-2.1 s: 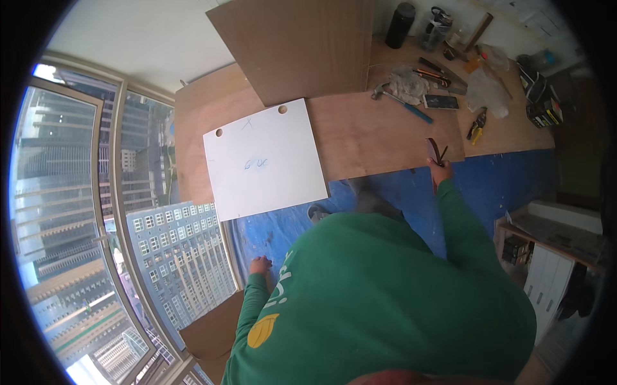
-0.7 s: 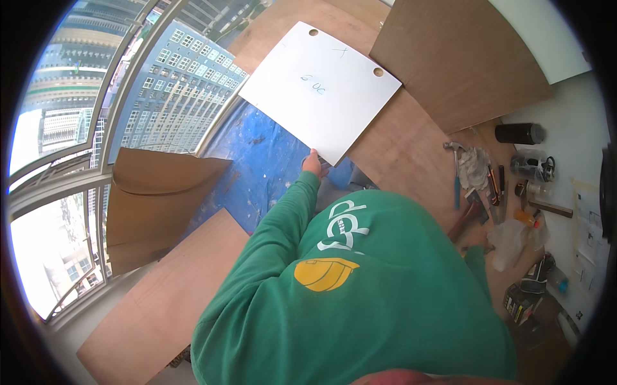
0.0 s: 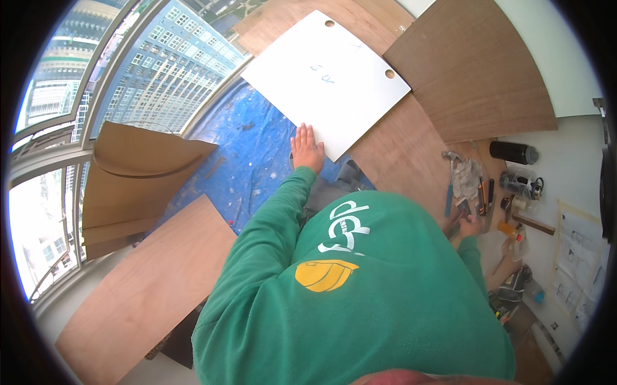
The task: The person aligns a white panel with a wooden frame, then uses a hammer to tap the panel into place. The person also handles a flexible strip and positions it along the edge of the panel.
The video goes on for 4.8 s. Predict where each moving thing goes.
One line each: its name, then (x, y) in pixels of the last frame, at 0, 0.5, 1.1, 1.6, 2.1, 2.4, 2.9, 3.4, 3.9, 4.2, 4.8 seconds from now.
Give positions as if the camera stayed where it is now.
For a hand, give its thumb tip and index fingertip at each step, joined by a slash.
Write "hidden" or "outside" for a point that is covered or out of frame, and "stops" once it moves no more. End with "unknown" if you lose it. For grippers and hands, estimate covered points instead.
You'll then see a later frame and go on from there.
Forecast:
white panel with two round holes: (328, 81) (328, 81) (323, 78) (291, 76) (280, 68) (267, 60) (255, 63) (272, 86) (353, 180) (356, 172) (353, 130)
left hand: (320, 143)/(306, 127) (273, 90)/(256, 88) (308, 132)/(320, 139) (243, 121)/(254, 128) (234, 115)/(247, 121) (228, 114)/(241, 121) (211, 101)/(224, 109) (209, 93)/(213, 104) (334, 103)/(319, 95) (368, 106)/(358, 93) (364, 93)/(378, 78)
right hand: (461, 219)/(468, 215) (470, 240)/(477, 237) (445, 218)/(453, 214) (421, 182)/(423, 181) (372, 102)/(368, 107) (353, 88)/(349, 95) (328, 87)/(324, 101) (319, 125)/(318, 131) (332, 218)/(327, 212) (325, 208)/(322, 200) (306, 163)/(305, 151)

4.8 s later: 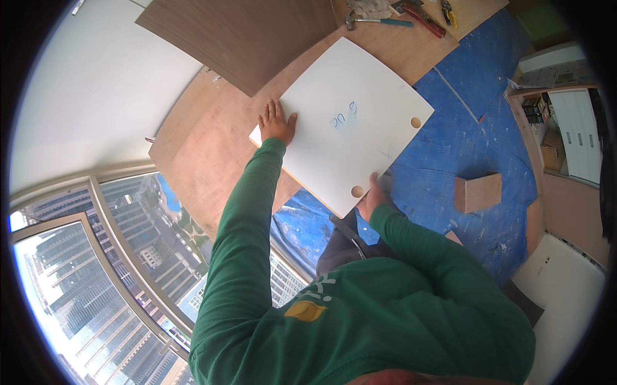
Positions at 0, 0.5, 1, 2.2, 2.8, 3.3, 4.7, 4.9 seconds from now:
wooden hand plane: (422, 17) (422, 17) hidden hidden (442, 125) (433, 106) (387, 170) (366, 195)
left hand: (295, 114)/(276, 100) (308, 93)/(288, 80) (322, 84)/(303, 69) (325, 92)/(313, 73) (331, 97)/(322, 74) (334, 97)/(327, 74) (337, 93)/(329, 69) (339, 93)/(331, 69)
right hand: (374, 172)/(361, 173) (367, 173)/(353, 179) (366, 177)/(355, 185) (424, 25)/(430, 25) (435, 129)/(439, 138) (429, 106)/(442, 117) (374, 170)/(387, 184) (349, 199)/(362, 210)

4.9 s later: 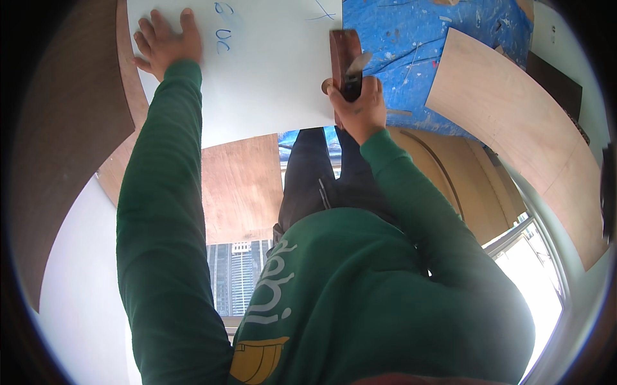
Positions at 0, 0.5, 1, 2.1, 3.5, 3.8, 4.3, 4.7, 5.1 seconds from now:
wooden hand plane: (347, 74) (369, 47) outside outside (347, 119) (361, 96) outside outside outside
right hand: (331, 92)/(357, 89) (362, 54)/(363, 53) outside outside (332, 135)/(356, 122) (347, 108)/(368, 101) outside outside outside

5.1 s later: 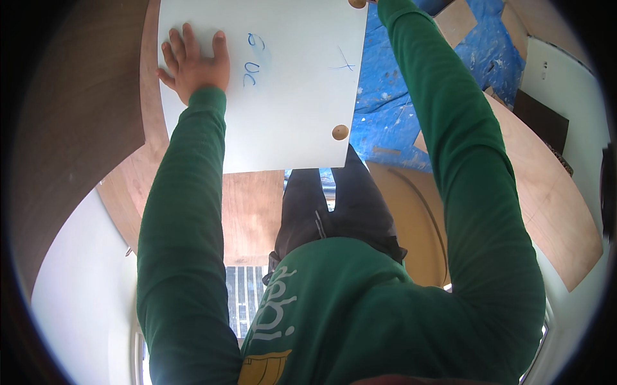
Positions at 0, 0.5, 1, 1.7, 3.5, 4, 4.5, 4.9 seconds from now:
wooden hand plane: (362, 4) (363, 19) (364, 42) (356, 115) (354, 170) (356, 143) (367, 73) (373, 19)
right hand: outside outside (347, 45)/(377, 44) (339, 122)/(366, 115) (342, 166)/(349, 165) (347, 139)/(352, 138) (352, 62)/(360, 71) (364, 5)/(370, 17)

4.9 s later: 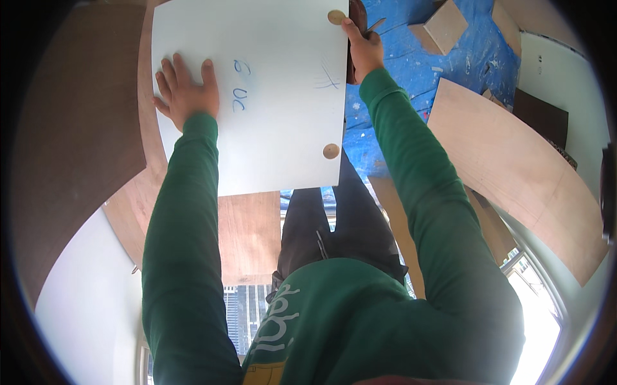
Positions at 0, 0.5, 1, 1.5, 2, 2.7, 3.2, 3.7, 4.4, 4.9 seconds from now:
wooden hand plane: (357, 34) (355, 5) (372, 40) (402, 198) (427, 185) (436, 92) (337, 122) (264, 96) outside hidden
right hand: (345, 21)/(355, 32) outside (366, 31)/(364, 41) (394, 195)/(404, 191) (421, 183)/(425, 181) (443, 78)/(422, 92) (342, 109)/(335, 127) (291, 83)/(287, 80) outside unknown

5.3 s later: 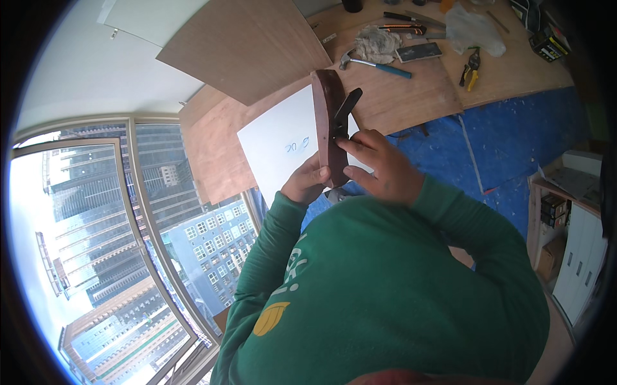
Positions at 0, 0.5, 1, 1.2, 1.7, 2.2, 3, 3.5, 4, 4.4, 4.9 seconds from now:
wooden hand plane: (331, 129) (327, 128) (340, 129) (343, 127) (334, 130) (334, 127) (336, 131) (359, 115) (379, 116) (372, 121) (372, 119)
left hand: (325, 169)/(345, 150) (318, 166)/(342, 139) (333, 170)/(351, 146) (344, 171)/(351, 149) (335, 174)/(349, 158) (323, 171)/(349, 150) (324, 174)/(350, 154) (354, 164)/(336, 126) (352, 138)/(350, 119) (358, 145)/(358, 138) (364, 148)/(365, 133)
right hand: (349, 171)/(341, 141) (386, 170)/(389, 167) (371, 163)/(368, 144) (356, 167)/(356, 144) (356, 164)/(348, 152) (363, 161)/(352, 139) (353, 169)/(340, 147) (384, 133)/(370, 130) (403, 107)/(362, 115) (394, 110)/(358, 122) (395, 109)/(361, 122)

